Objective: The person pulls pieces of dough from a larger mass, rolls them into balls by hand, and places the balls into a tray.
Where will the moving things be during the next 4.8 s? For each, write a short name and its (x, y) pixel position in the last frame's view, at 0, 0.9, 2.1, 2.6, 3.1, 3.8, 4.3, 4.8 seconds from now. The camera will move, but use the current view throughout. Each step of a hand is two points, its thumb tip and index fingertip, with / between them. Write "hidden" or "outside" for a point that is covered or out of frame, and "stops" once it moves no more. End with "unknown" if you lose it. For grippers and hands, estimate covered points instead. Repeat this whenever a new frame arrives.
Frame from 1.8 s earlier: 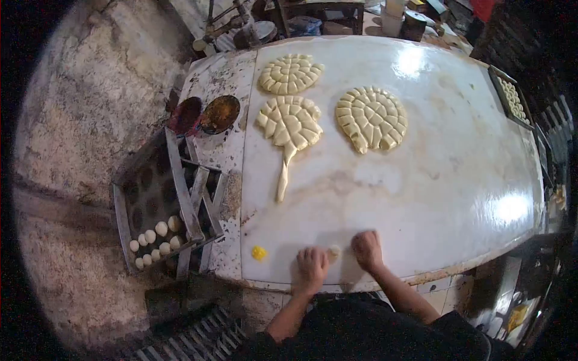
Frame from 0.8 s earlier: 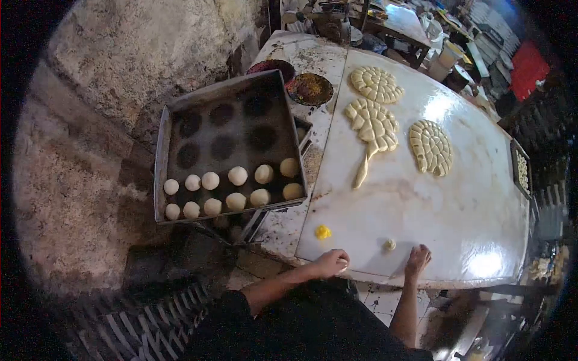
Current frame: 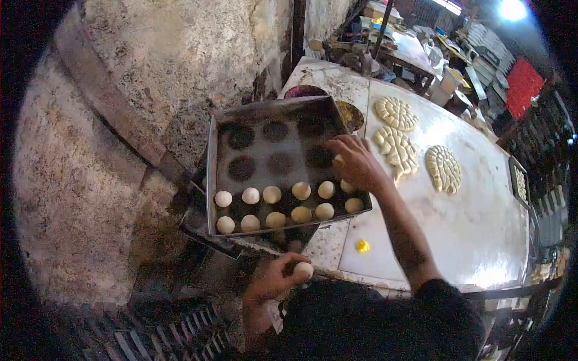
round dough ball: (303, 271) (333, 156) (328, 166) stops
round dough ball: hidden hidden hidden hidden (396, 184) (402, 242) (354, 348) (371, 340)
left hand: (309, 273)/(308, 260) (327, 169)/(335, 155) (252, 202)/(249, 188) (390, 260)/(387, 255) (398, 195)/(396, 179) (403, 243)/(397, 241) (363, 352)/(352, 339) (378, 340)/(374, 328)
right hand: (338, 166)/(334, 154) (466, 264)/(466, 262) (395, 265)/(396, 259) (423, 259)/(424, 255) (438, 250)/(443, 241) (441, 254)/(445, 247) (361, 341)/(350, 344) (387, 315)/(388, 310)

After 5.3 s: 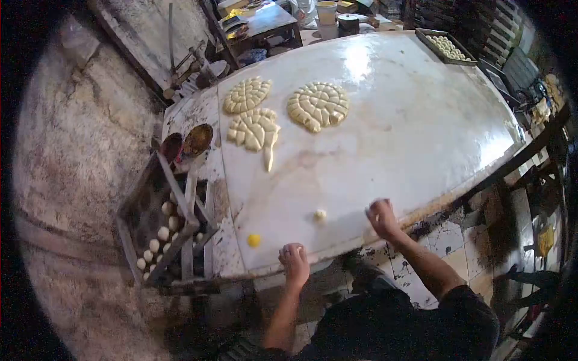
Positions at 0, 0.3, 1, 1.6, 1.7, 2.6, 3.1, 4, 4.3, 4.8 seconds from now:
small dough scrap: (320, 215) (320, 215) (320, 215) (320, 215) (320, 215) (323, 207) (274, 266) (280, 151) stops
round dough ball: (289, 250) (293, 226) (293, 251) hidden hidden (242, 317) (261, 273) (310, 218) (295, 235) (289, 235)
left hand: (299, 247)/(294, 244) (304, 219)/(299, 219) (298, 240)/(295, 238) (289, 222)/(286, 220) (303, 221)/(300, 218) (234, 306)/(242, 310) (252, 273)/(260, 277) (317, 211)/(314, 214) (303, 224)/(297, 221) (296, 226)/(293, 224)
right hand: (370, 205)/(374, 201) (358, 194)/(360, 186) (370, 210)/(367, 201) (360, 180)/(361, 175) (350, 197)/(352, 187) (307, 221)/(309, 214) (258, 285)/(258, 277) (346, 186)/(342, 179) (367, 206)/(367, 198) (364, 195)/(365, 189)

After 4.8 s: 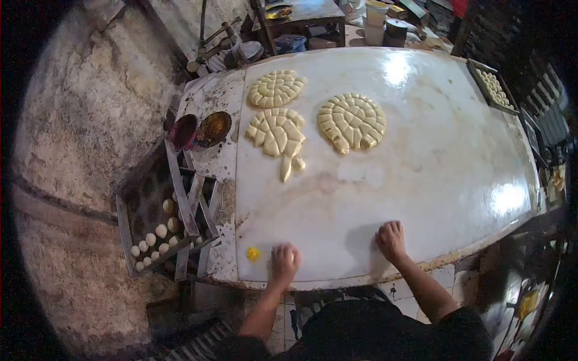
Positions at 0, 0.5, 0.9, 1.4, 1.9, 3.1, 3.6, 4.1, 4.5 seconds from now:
small dough scrap: (299, 163) (299, 163) (299, 163) (299, 163) (299, 163) (306, 194) (303, 215) stops
round dough ball: hidden hidden (380, 246) (152, 214) (158, 214) stops
round dough ball: (290, 256) (290, 262) (291, 267) (211, 305) (136, 242) (148, 224) stops
round dough ball: hidden hidden hidden hidden hidden (286, 171) (283, 174) (279, 217) (254, 288)
left hand: (299, 251)/(297, 249) (298, 248)/(294, 243) (296, 280)/(295, 272) (211, 309)/(217, 300) (139, 246)/(136, 237) (285, 180)/(274, 170) (276, 157)/(281, 162) (280, 218)/(281, 220) (250, 284)/(259, 288)
right hand: (376, 237)/(378, 232) (373, 236)/(374, 233) (370, 245)/(374, 238) (149, 219)/(148, 211) (205, 229)/(206, 219) (299, 182)/(305, 178) (289, 144)/(297, 141) (281, 198)/(286, 199) (267, 265)/(268, 265)

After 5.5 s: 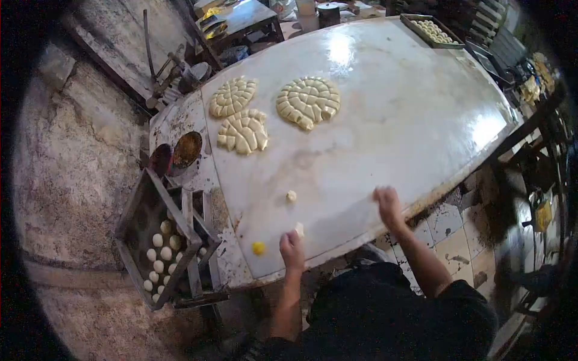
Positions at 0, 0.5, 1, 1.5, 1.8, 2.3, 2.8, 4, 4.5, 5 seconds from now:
small dough scrap: (291, 196) (291, 196) (291, 196) (291, 196) (291, 196) (292, 193) hidden (311, 161) stops
round dough ball: (377, 194) hidden hidden hidden hidden (354, 210) (354, 210) (352, 172) hidden hidden
round dough ball: (298, 231) (318, 241) (314, 244) (303, 239) (290, 260) (269, 291) (246, 290) hidden hidden hidden
left hand: (294, 234)/(295, 239) (321, 234)/(316, 235) (315, 237)/(311, 237) (309, 232)/(305, 230) (322, 227)/(318, 224) (262, 282)/(270, 284) (236, 285)/(247, 288) (307, 209)/(303, 207) (302, 211)/(300, 209) (310, 221)/(306, 218)
right hand: (380, 191)/(378, 194) (364, 215)/(359, 207) (361, 210)/(356, 203) (362, 197)/(361, 192) (344, 209)/(343, 201) (281, 205)/(282, 198) (246, 295)/(247, 289) (350, 180)/(352, 175) (346, 187)/(344, 179) (354, 192)/(354, 189)

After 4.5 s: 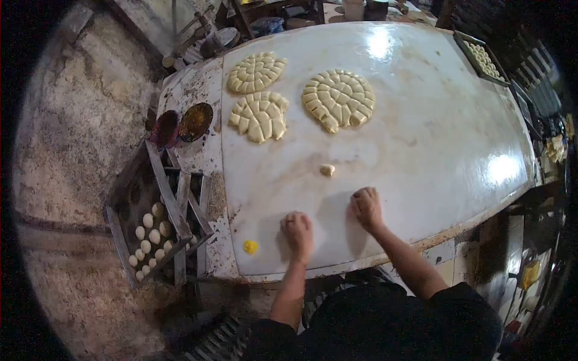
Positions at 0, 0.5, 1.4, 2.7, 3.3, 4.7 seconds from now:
round dough ball: hidden hidden (191, 242) (133, 239) stops
round dough ball: hidden hidden (201, 305) (121, 252) (122, 251) (127, 249)
left hand: (305, 222)/(303, 220) (310, 234)/(307, 230) (201, 308)/(208, 300) (134, 272)/(136, 260) (126, 263)/(129, 256) (256, 144)/(250, 149)
right hand: (357, 207)/(357, 200) (364, 216)/(365, 213) (184, 246)/(187, 236) (370, 282)/(377, 279) (326, 240)/(342, 236) (286, 130)/(293, 121)

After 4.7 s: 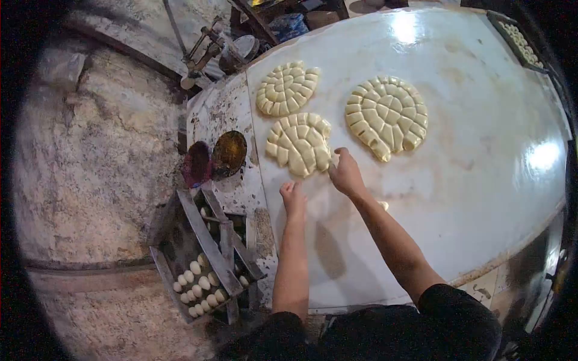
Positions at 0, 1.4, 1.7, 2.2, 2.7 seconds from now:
stretchy dough piece: (332, 162) (333, 290) (287, 332) (275, 358) (302, 346)
rough dough lump: hidden (362, 277) (417, 313) (332, 256) (332, 256)
left hand: (299, 181)/(293, 183) (329, 287)/(330, 284) (279, 332)/(283, 325) (271, 359)/(272, 351) (285, 330)/(284, 326)
right hand: (332, 165)/(339, 152) (357, 291)/(360, 286) (402, 343)/(401, 337) (292, 337)/(292, 327) (316, 360)/(317, 351)

